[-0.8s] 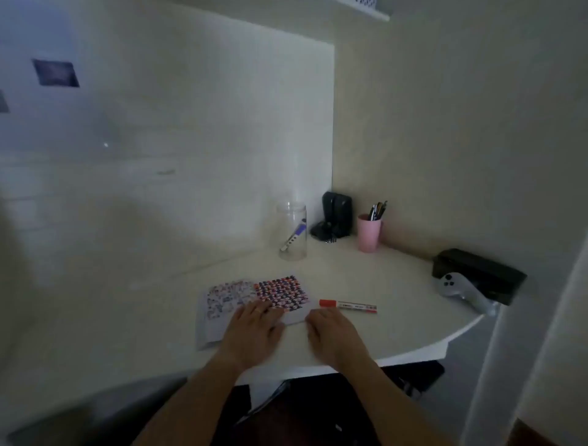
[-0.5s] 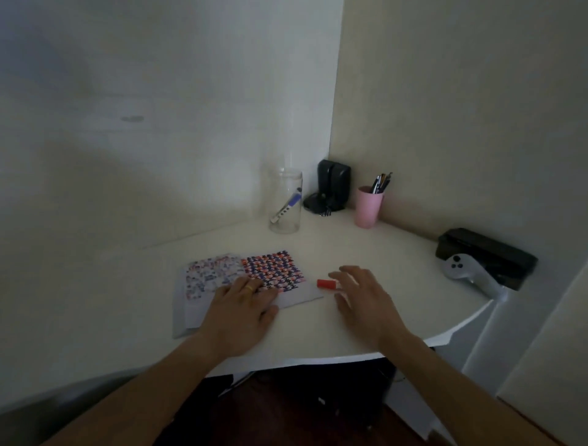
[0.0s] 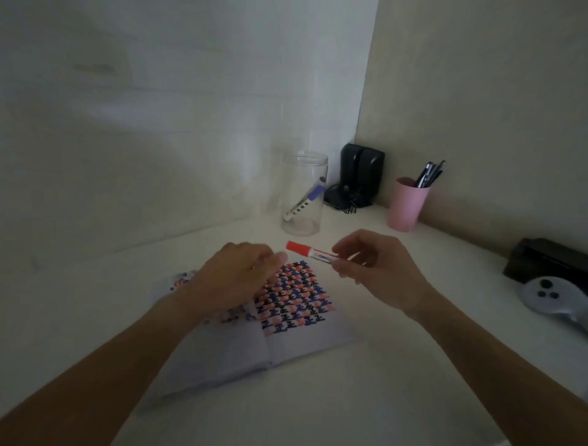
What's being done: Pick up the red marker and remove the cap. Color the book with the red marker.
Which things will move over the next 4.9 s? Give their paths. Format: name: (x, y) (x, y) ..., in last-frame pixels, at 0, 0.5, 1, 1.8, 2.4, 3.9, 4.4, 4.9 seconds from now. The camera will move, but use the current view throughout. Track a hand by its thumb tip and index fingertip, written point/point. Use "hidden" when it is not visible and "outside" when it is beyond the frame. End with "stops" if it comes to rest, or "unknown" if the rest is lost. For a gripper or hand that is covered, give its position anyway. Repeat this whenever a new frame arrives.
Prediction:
red marker with white barrel: (331, 257) (331, 248) (338, 250) (374, 241) (378, 284) (372, 289) (381, 278) (359, 238)
red marker cap: (298, 248) (297, 266) (304, 265) (297, 265) (292, 281) (294, 282) (292, 282) (293, 267)
left hand: (286, 252)/(277, 272) (309, 272)/(301, 264) (313, 269)/(305, 269) (303, 267)/(298, 265) (303, 282)/(296, 282) (303, 284)/(297, 282) (304, 285)/(295, 285) (297, 267)/(286, 281)
right hand: (333, 266)/(335, 254) (331, 242)/(325, 244) (316, 247)/(313, 264) (357, 233)/(351, 245) (344, 298)/(344, 299) (341, 303)/(339, 305) (350, 290)/(349, 296) (335, 242)/(334, 241)

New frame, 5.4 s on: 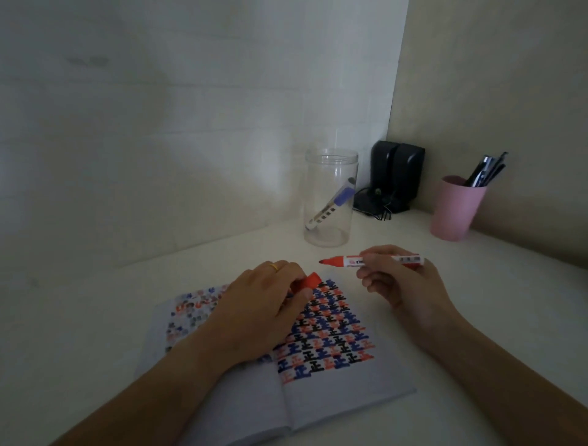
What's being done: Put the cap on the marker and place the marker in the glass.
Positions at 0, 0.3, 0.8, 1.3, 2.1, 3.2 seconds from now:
red marker with white barrel: (375, 261) (372, 271) (351, 266) (349, 271) (370, 242) (323, 183)
red marker cap: (308, 282) (309, 284) (317, 283) (312, 283) (359, 280) (322, 214)
left hand: (312, 287)/(307, 283) (314, 289)/(309, 283) (324, 284)/(316, 280) (324, 284)/(315, 278) (286, 244)/(281, 256) (286, 254)/(280, 262)
right hand: (366, 260)/(358, 259) (360, 270)/(355, 270) (356, 264)/(362, 240) (365, 261)/(360, 249) (376, 229)/(382, 203) (332, 150)/(329, 154)

